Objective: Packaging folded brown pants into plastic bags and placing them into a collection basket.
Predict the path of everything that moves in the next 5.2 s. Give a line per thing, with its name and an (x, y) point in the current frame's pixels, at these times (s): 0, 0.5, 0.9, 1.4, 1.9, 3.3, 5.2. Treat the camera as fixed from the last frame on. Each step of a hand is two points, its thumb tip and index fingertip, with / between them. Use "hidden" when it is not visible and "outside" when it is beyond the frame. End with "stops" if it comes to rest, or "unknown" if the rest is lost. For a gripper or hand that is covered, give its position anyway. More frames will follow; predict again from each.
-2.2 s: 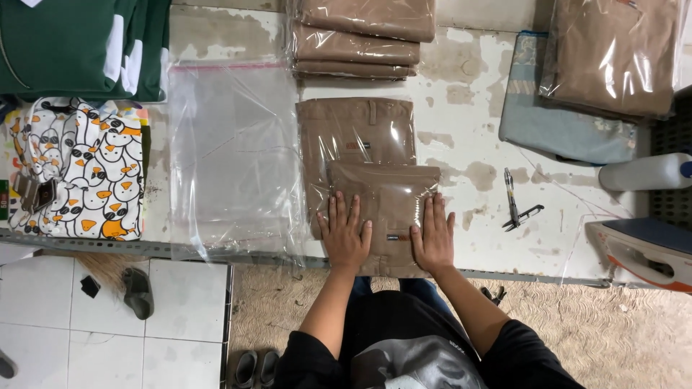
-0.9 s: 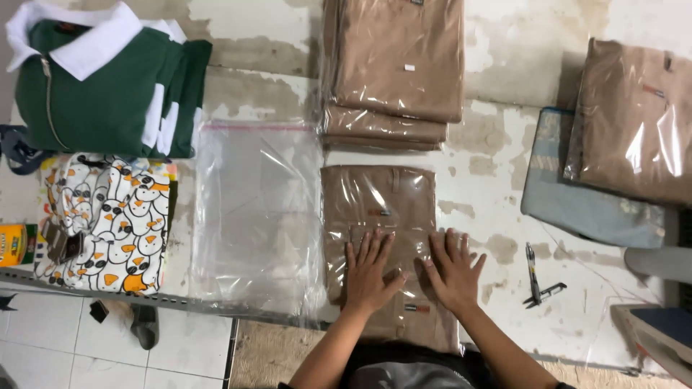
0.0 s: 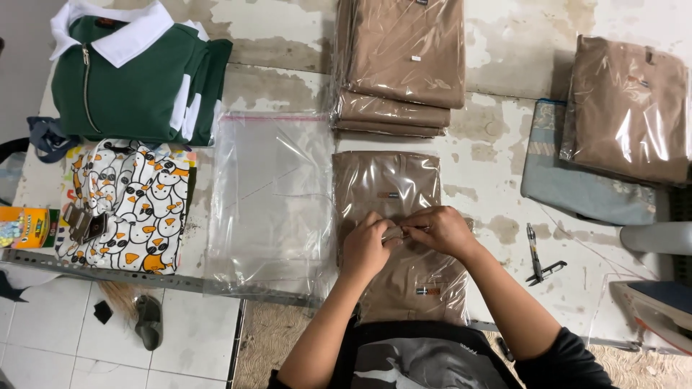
bagged brown pants: (413, 276) (414, 296) (420, 306) (422, 306) (411, 283) (397, 273) outside
left hand: (399, 242)/(392, 229) (406, 275)/(398, 259) (407, 284)/(398, 268) (409, 288)/(401, 270) (394, 250)/(388, 239) (354, 297)/(343, 308) (560, 281)/(552, 248)
right hand: (406, 229)/(406, 226) (411, 261)/(411, 257) (414, 273)/(410, 269) (416, 271)/(415, 267) (450, 259)/(449, 259) (445, 296)/(433, 295) outside

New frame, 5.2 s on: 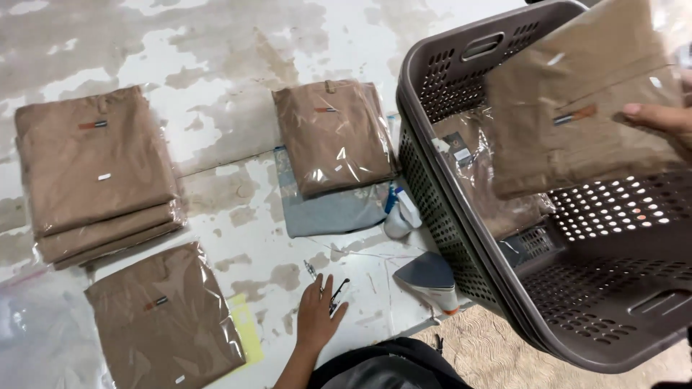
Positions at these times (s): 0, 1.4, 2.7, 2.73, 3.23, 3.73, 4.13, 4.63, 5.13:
bagged brown pants: (584, 103) (481, 160) (481, 160) (481, 160) (481, 160) hidden hidden hidden hidden
bagged brown pants: (333, 134) (333, 134) (337, 112) (338, 107) (598, 50) (485, 169) (488, 166) (490, 157) (490, 157)
left hand: (346, 303)/(330, 276) (339, 309)/(335, 286) stops
right hand: (616, 109)/(621, 91) (476, 124)/(468, 126) (325, 101)/(328, 103) (325, 95)/(327, 98) outside/(677, 18) (499, 219)/(508, 215) (512, 205)/(520, 216) (350, 138)/(349, 144) (366, 146)/(366, 149)

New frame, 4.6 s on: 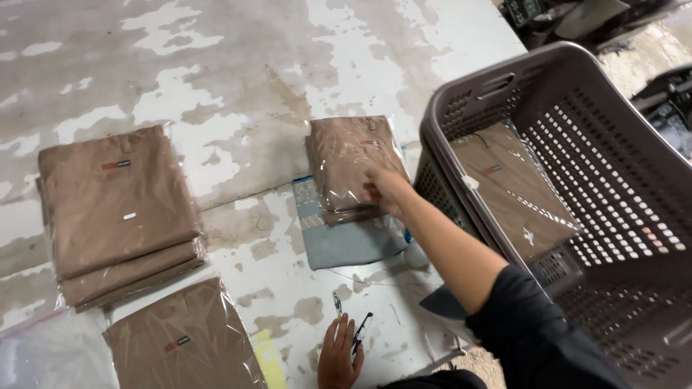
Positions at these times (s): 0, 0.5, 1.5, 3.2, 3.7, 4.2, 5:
bagged brown pants: (355, 162) (362, 156) (664, 201) (561, 192) (561, 192) (561, 192) hidden
bagged brown pants with hang tag: hidden (351, 211) (351, 211) (356, 176) (329, 280) (446, 283) (530, 182)
left hand: (360, 344)/(354, 320) (364, 347)/(357, 322) (364, 345)/(357, 320) (330, 201)/(325, 199) unknown
right hand: (367, 171)/(365, 176) (377, 174)/(377, 178) (686, 131)/(661, 132) (583, 368)/(560, 316) (378, 255)/(377, 244) (523, 328)/(522, 251) (575, 242)/(613, 228)

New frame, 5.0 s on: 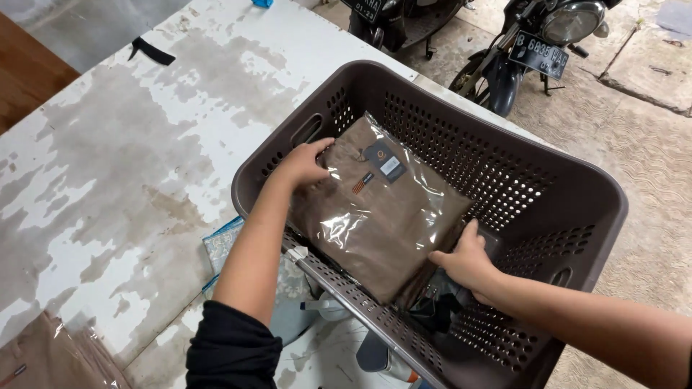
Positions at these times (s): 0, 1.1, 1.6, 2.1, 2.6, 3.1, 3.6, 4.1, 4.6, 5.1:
bagged brown pants: outside outside outside outside outside (299, 275) (359, 208) (351, 210) (352, 206) (354, 199)
bagged brown pants with hang tag: (378, 207) (359, 215) (359, 215) (359, 215) (359, 215) hidden hidden hidden hidden hidden
left hand: (328, 182)/(336, 143) outside outside outside outside (243, 325)/(255, 297) (316, 226)/(310, 221) (317, 239)/(318, 230) (323, 214)/(316, 205) (327, 215)/(326, 212)

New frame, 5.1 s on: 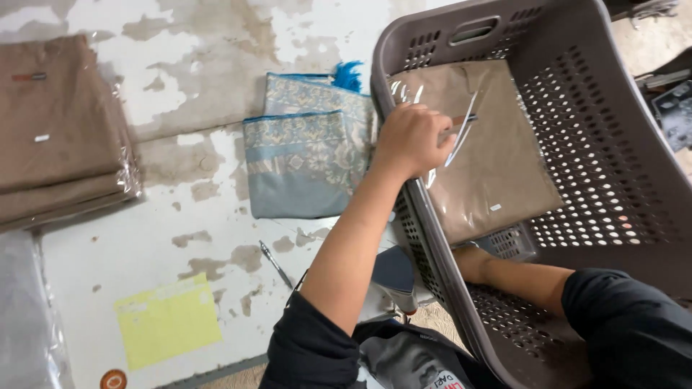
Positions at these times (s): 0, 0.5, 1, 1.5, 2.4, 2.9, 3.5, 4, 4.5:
bagged brown pants: (54, 113) (54, 113) (54, 113) (54, 113) (57, 107) (128, 166) (187, 270) (189, 283) (206, 314)
bagged brown pants: (59, 198) (59, 198) (59, 198) (59, 198) (89, 196) (147, 248) (135, 336) (160, 275) (160, 275)
bagged brown pants: (66, 214) (66, 214) (66, 214) (66, 214) (85, 209) (145, 261) (118, 333) hidden hidden
red thread snips: hidden hidden (375, 301) (299, 276) hidden hidden hidden (323, 284) (323, 284)
left hand: (450, 138)/(446, 135) (330, 205)/(323, 185) (306, 296)/(308, 277) (158, 290)/(164, 281) (4, 153)/(21, 167) (66, 209)/(66, 218) (137, 345)/(84, 358) (87, 282)/(60, 281) (126, 346)/(137, 330)
right hand: (466, 272)/(441, 255) (514, 263)/(510, 250) (374, 311)/(371, 302) (280, 264)/(297, 250) (102, 136)/(143, 134) (173, 181)/(193, 183) (233, 270)/(270, 246) (245, 276)/(270, 246) (265, 275)/(289, 253)

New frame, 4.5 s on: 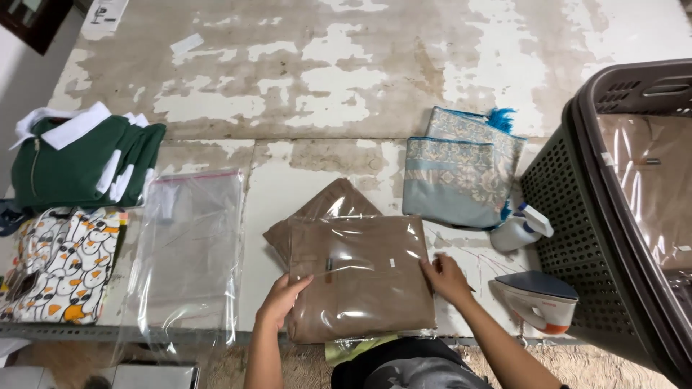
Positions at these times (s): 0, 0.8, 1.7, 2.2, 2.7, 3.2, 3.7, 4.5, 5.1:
bagged brown pants: (360, 278) (580, 225) (611, 210) (661, 198) (669, 188) stops
bagged brown pants: (330, 207) (330, 207) (330, 207) (330, 207) (330, 207) (345, 256) (377, 263) (394, 269) (395, 267)
left hand: (313, 276)/(310, 272) (484, 203)/(477, 172) outside outside (680, 306)/(683, 278) (338, 286)/(305, 299) (368, 287)/(355, 273) (384, 307)/(373, 294) (384, 304)/(369, 288)
right hand: (424, 256)/(438, 248) outside (653, 138)/(627, 117) (642, 278)/(620, 245) (626, 281)/(605, 233) (665, 341)/(645, 341) (440, 278)/(426, 280) (441, 286)/(453, 277) (437, 285)/(451, 270)

